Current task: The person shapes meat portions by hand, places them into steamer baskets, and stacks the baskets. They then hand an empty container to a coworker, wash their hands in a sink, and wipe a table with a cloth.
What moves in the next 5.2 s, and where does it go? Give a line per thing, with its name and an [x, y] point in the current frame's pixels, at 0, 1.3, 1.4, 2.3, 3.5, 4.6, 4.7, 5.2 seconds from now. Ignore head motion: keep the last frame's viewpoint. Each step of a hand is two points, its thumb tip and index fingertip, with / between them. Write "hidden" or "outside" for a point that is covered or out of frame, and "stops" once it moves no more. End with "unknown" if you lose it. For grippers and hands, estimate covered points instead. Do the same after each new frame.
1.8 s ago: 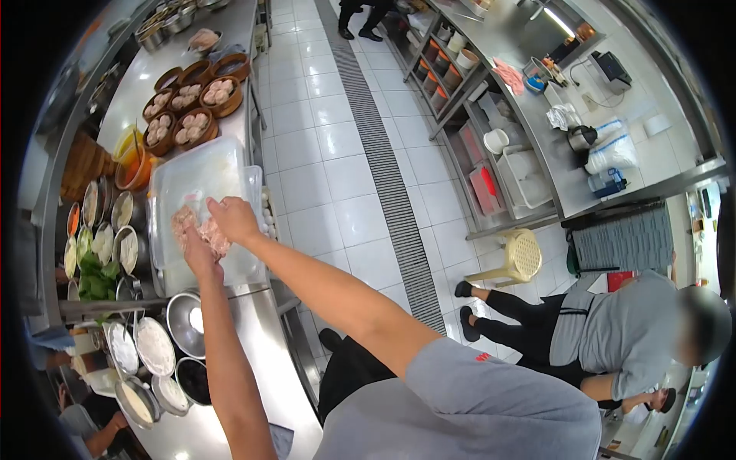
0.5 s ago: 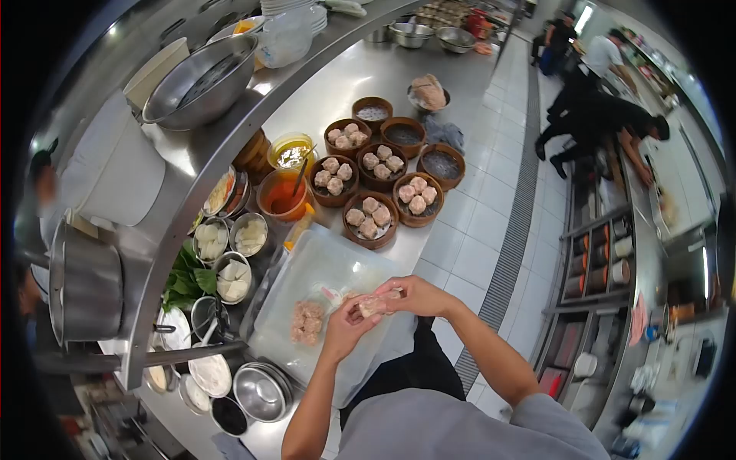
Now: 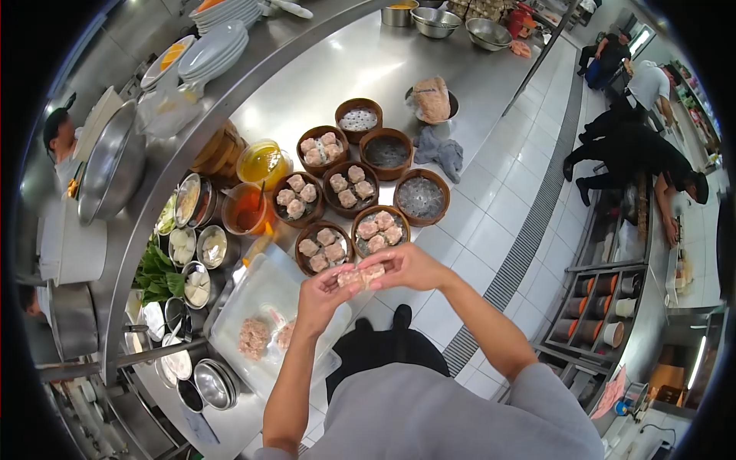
pink meat portion: [371, 274] [410, 189] stops
pink meat portion: [350, 278] [423, 191] [427, 187] stops
pink meat portion: hidden hidden hidden hidden [289, 359] [415, 207] stops
pink meat portion: hidden hidden hidden hidden [279, 347] [434, 209] stops
left hand: [356, 284]/[352, 264] [311, 295]/[280, 293] [295, 329]/[260, 340] [244, 338]/[263, 329] [250, 356]/[265, 350] [422, 209]/[411, 194] [421, 209]/[413, 192] [366, 245]/[353, 232]
right hand: [374, 284]/[360, 264] [393, 217]/[384, 194] [350, 265]/[337, 246] [242, 317]/[258, 317] [268, 332]/[259, 317] [438, 208]/[427, 190] [435, 208]/[426, 192] [401, 224]/[392, 209]

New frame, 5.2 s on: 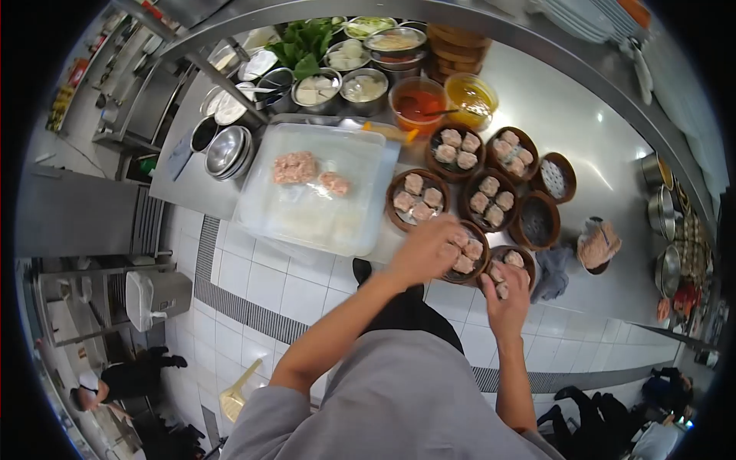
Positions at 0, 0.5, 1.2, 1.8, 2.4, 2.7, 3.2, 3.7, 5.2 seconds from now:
pink meat portion: [328, 181] [326, 184] [466, 206] [534, 218] stops
pink meat portion: [340, 186] [337, 186] [491, 232] [542, 231] stops
left hand: [449, 249]/[457, 230] [324, 191]/[327, 158] [476, 216]/[483, 199] [534, 225]/[549, 205] [286, 160]/[263, 156] [286, 148]/[272, 154] [298, 147]/[300, 152] [295, 151]/[311, 173] [395, 166]/[383, 148]
right hand: [483, 276]/[494, 261] [339, 189]/[345, 178] [493, 242]/[499, 215] [542, 236]/[552, 218] [325, 164]/[338, 158] [313, 139]/[326, 151] [322, 126]/[330, 146] [312, 142]/[326, 162] [393, 182]/[393, 158]

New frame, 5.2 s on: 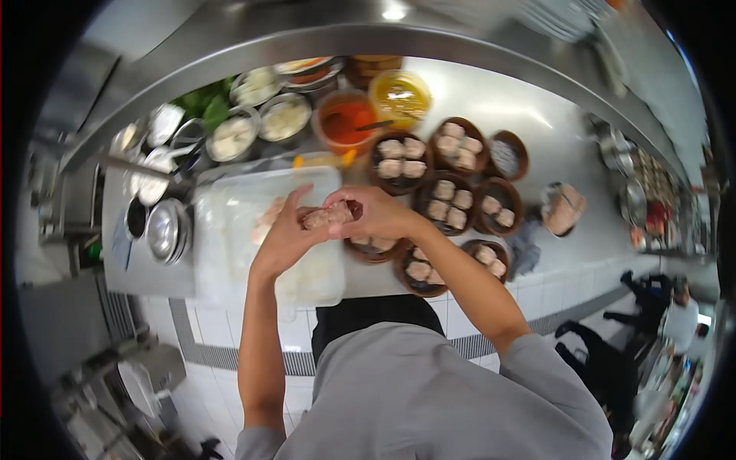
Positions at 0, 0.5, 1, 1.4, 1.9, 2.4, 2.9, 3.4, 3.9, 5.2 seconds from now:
pink meat portion: [315, 219] [476, 237] [508, 197] [505, 195] [500, 193] stops
pink meat portion: [338, 214] [493, 239] [532, 211] [513, 199] stops
left hand: [344, 219]/[324, 192] [486, 242]/[483, 226] [515, 205]/[516, 183] [501, 197]/[510, 187] [501, 198]/[503, 187] [333, 202]/[312, 180] [299, 215]/[261, 192] [251, 206]/[276, 214] [254, 195]/[281, 213] [489, 203]/[479, 183]
right hand: [347, 233]/[338, 203] [501, 250]/[491, 226] [530, 216]/[540, 204] [518, 204]/[520, 192] [515, 197]/[516, 198] [516, 194]/[518, 188] [299, 203]/[301, 209] [267, 191]/[276, 209] [283, 178]/[284, 202] [498, 208]/[492, 185]

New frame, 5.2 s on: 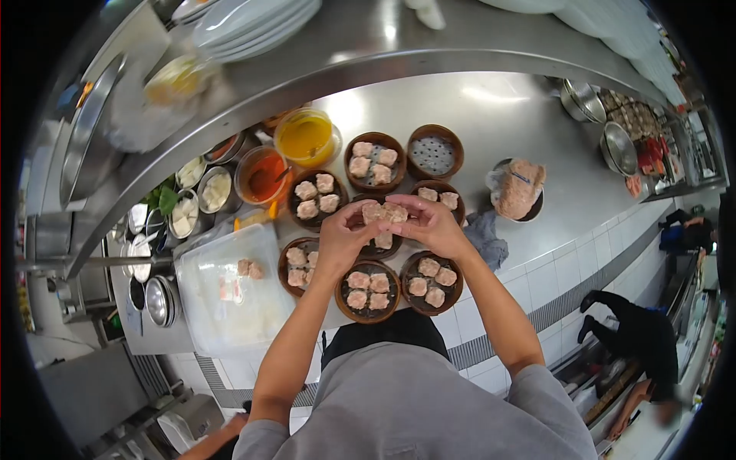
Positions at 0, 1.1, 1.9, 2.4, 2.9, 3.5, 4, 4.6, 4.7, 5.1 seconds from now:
pink meat portion: [373, 213] [429, 152] [425, 143] stops
pink meat portion: [396, 213] [456, 154] [444, 146] stops
pink meat portion: [244, 267] [244, 267] [244, 267] [239, 273] [251, 268] [411, 230] [427, 204] [432, 157] stops
pink meat portion: [255, 271] [255, 271] [252, 270] [249, 270] [266, 268] [431, 234] [449, 207] [445, 158] stops
left hand: [384, 222]/[375, 203] [440, 163]/[434, 141] [284, 224]/[277, 196] [244, 283]/[236, 261] [256, 282]/[252, 255] [417, 235]/[418, 216] [432, 207]/[429, 189] [432, 167]/[434, 152] [433, 167]/[434, 153] [425, 164]/[426, 155]
right hand: [393, 226]/[388, 200] [459, 158]/[463, 140] [365, 193]/[362, 173] [251, 277]/[249, 261] [270, 286]/[262, 256] [433, 242]/[421, 219] [453, 216]/[448, 192] [447, 165]/[448, 153] [446, 166]/[448, 154] [461, 138]/[462, 131]

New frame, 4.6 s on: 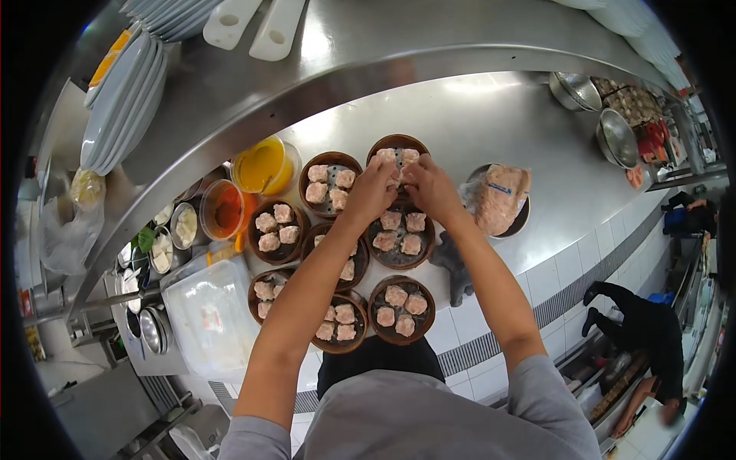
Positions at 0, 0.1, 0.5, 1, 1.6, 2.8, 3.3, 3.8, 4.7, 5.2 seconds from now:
bamboo steamer basket with white liner: [398, 159] [398, 159] [398, 159] [403, 158] [323, 177] [348, 186] stops
bamboo steamer basket: [278, 230] [278, 230] [278, 230] [278, 230] [278, 230] [256, 253] [334, 158] [328, 163] [262, 243] [262, 243]
bamboo steamer basket: [400, 236] [400, 236] [400, 236] [400, 236] [400, 236] [400, 236] [400, 236] [401, 234] [345, 131] [343, 158]
pink meat portion: [385, 240] [385, 240] [385, 240] [385, 240] [385, 240] [385, 240] [385, 240] [389, 239] [348, 141] [347, 143]
pink meat portion: [411, 244] [411, 244] [411, 244] [411, 244] [411, 244] [411, 244] [411, 244] [415, 245] [375, 124] [375, 132]
pink meat portion: [390, 220] [390, 220] [390, 220] [390, 220] [390, 220] [390, 220] [390, 220] [395, 219] [318, 121] [314, 126]
pink meat portion: [415, 222] [415, 222] [415, 222] [415, 222] [415, 222] [415, 222] [415, 222] [422, 223] [351, 103] [351, 110]
pink meat portion: [386, 155] [386, 155] [386, 155] [391, 146] [311, 165] [320, 156] hidden hidden hidden hidden
pink meat portion: [409, 156] [409, 156] [409, 156] [414, 149] [337, 168] [347, 161] hidden hidden hidden hidden
pink meat portion: [392, 175] [393, 175] [391, 178] [394, 168] [312, 191] [322, 179] hidden hidden hidden hidden
pink meat portion: [406, 176] [406, 176] [410, 176] [415, 167] [334, 190] [344, 181] hidden hidden hidden hidden
left hand: [393, 187]/[394, 170] [394, 187]/[394, 171] [383, 185]/[382, 175] [246, 276]/[241, 269] [260, 251]/[249, 248] [241, 261]/[236, 263] [311, 159]/[299, 161] [305, 156]/[301, 160] [256, 336]/[257, 329] [270, 325]/[272, 318]
right hand: [410, 183]/[410, 169] [410, 183]/[410, 169] [425, 149]/[426, 141] [424, 136]/[428, 135] [349, 157]/[356, 157] [369, 199]/[369, 188] [410, 205]/[404, 193] [417, 207]/[410, 200] [368, 104]/[378, 100] [395, 143]/[404, 138]

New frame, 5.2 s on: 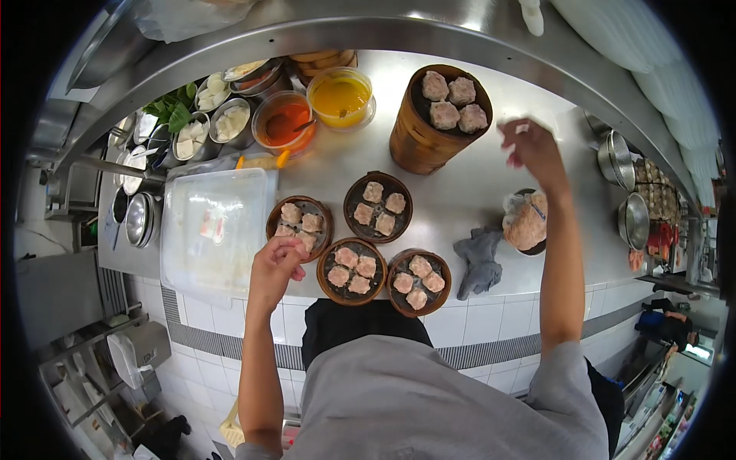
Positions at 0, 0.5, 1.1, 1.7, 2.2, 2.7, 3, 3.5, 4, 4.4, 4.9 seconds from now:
bamboo steamer basket: [378, 207] [382, 207] [476, 134] [459, 89] [442, 105] stops
bamboo steamer basket: [419, 282] [419, 282] [419, 282] [419, 282] [419, 282] [506, 206] [521, 156] [486, 85] [481, 81] [478, 80] [491, 83]
pink meat portion: [420, 267] [420, 267] [420, 267] [420, 267] [420, 267] [494, 182] [510, 124] hidden hidden hidden hidden
pink meat portion: [434, 282] [434, 282] [434, 282] [434, 282] [434, 282] [527, 181] [542, 131] hidden hidden hidden hidden
pink meat portion: [403, 283] [403, 283] [403, 283] [403, 283] [403, 283] [501, 224] [522, 166] hidden hidden hidden hidden
pink meat portion: [416, 298] [416, 298] [416, 298] [416, 298] [416, 298] [533, 220] [552, 174] hidden hidden hidden hidden
left hand: [297, 247]/[299, 242] [301, 274]/[303, 270] [306, 279]/[308, 274] [318, 256]/[319, 251] [301, 270]/[302, 265] [338, 273]/[337, 267] [344, 278]/[342, 272] [350, 277]/[348, 271] [339, 279]/[338, 275] [339, 275]/[338, 271] [295, 271]/[295, 266]
right hand: [495, 133]/[498, 134] [407, 208]/[415, 208] [523, 140]/[519, 141] [507, 88]/[505, 93] [444, 264]/[444, 256] [551, 202]/[545, 209] [570, 154]/[563, 162] [545, 78]/[542, 82] [535, 62]/[533, 69] [526, 62]/[528, 69] [415, 158]/[455, 145]

